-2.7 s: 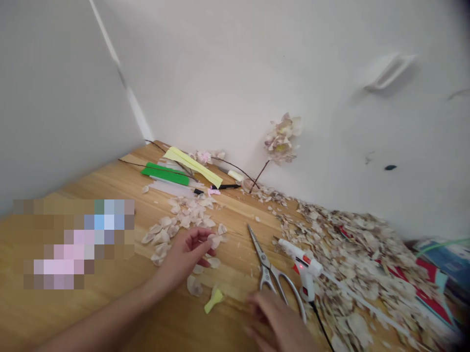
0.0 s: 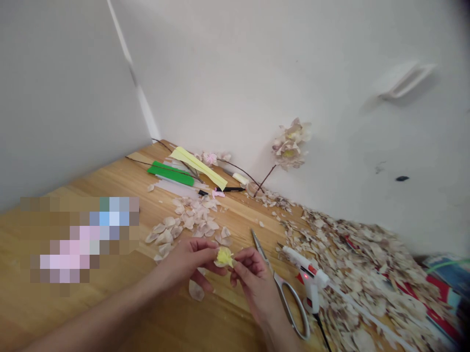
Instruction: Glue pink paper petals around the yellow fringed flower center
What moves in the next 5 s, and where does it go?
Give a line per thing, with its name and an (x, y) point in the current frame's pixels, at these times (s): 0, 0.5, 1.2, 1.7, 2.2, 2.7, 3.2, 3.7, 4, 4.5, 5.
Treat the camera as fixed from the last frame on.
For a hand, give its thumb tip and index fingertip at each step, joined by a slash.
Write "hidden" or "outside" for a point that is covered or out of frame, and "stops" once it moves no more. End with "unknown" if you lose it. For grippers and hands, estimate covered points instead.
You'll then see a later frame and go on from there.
yellow fringed flower center: (225, 257) (225, 259) (226, 260) (228, 258) (226, 262) (227, 265) (226, 263) (227, 263) (235, 250) (234, 249) (235, 245)
pale pink paper petal: (220, 261) (220, 263) (218, 258) (219, 259) (219, 265) (219, 268) (219, 266) (219, 264) (226, 250) (224, 251) (240, 245)
left hand: (224, 250)/(224, 256) (225, 253)/(224, 258) (221, 244)/(225, 255) (223, 248)/(227, 248) (223, 254)/(227, 249) (223, 255)/(226, 250) (225, 256)/(225, 249) (223, 254)/(225, 246) (219, 241)/(224, 242) (219, 248)/(225, 239) (232, 263)/(228, 253)
right hand: (235, 262)/(236, 261) (235, 263)/(237, 262) (236, 263)/(238, 263) (238, 262)/(240, 262) (237, 266)/(240, 265) (236, 269)/(240, 266) (236, 267)/(239, 265) (236, 267)/(239, 265) (243, 262)/(245, 260) (240, 260)/(246, 260) (237, 265)/(238, 261)

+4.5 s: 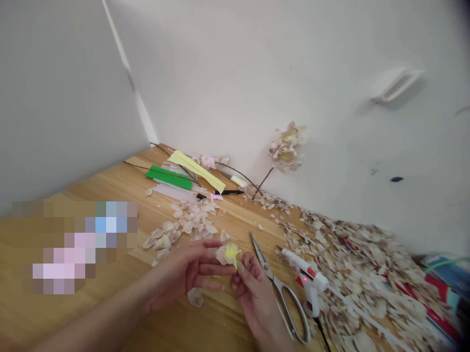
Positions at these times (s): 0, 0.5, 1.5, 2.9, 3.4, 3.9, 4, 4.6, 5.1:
yellow fringed flower center: (232, 253) (233, 249) (231, 257) (226, 296) stops
pale pink paper petal: (222, 255) (238, 249) (225, 250) (219, 291) stops
left hand: (218, 253)/(223, 243) (231, 268)/(227, 257) (237, 269)/(233, 278) (178, 208)/(177, 226) (191, 213)/(182, 232) (187, 223)/(185, 218) (191, 229)/(193, 231) (189, 239)/(187, 244) (187, 237)/(194, 229)
right hand: (239, 265)/(245, 264) (236, 269)/(237, 266) (235, 271)/(245, 281) (237, 302)/(246, 311) (238, 315)/(241, 313) (260, 310)/(256, 305) (253, 294)/(251, 290) (216, 245)/(210, 242) (215, 272)/(209, 264)

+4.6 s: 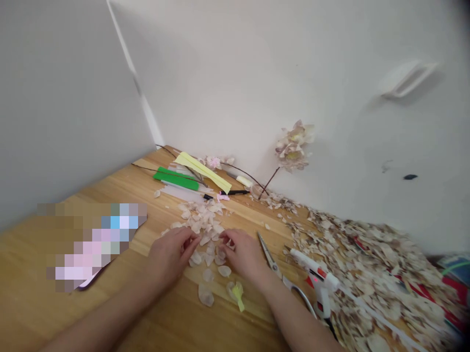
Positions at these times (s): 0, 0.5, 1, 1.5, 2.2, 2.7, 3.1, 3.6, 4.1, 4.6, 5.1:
left hand: (198, 239)/(196, 244) (196, 237)/(203, 229) (194, 241)/(203, 233) (188, 234)/(196, 224) (190, 233)/(196, 218) (192, 241)/(200, 224) (185, 227)/(189, 214) (174, 230)/(186, 217) (163, 256)/(181, 250) (177, 241)/(190, 227) (183, 240)/(192, 228)
right hand: (224, 245)/(219, 242) (224, 272)/(218, 264) (230, 264)/(226, 247) (229, 260)/(223, 240) (220, 236)/(218, 220) (223, 229)/(218, 220) (229, 232)/(223, 222) (216, 243)/(207, 228) (220, 240)/(216, 232) (230, 239)/(226, 227) (222, 242)/(212, 231)

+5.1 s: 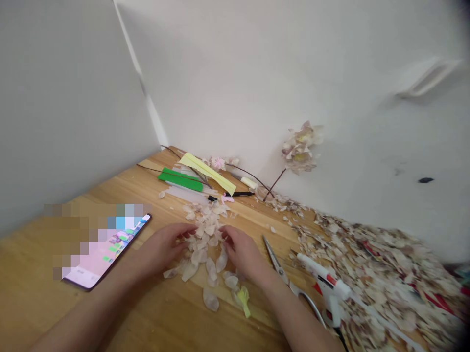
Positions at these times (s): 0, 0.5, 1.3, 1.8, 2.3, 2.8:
pale pink paper petal: hidden hidden hidden (215, 240) (228, 257) (241, 263)
left hand: (188, 242)/(197, 230) (202, 260)/(213, 257) (196, 248)/(201, 245) (197, 242)/(203, 237) (229, 252)/(226, 262) (245, 256)/(236, 270)
right hand: (227, 244)/(217, 233) (239, 238)/(230, 230) (221, 247)/(212, 241) (220, 249)/(217, 242) (227, 264)/(232, 250) (244, 260)/(249, 255)

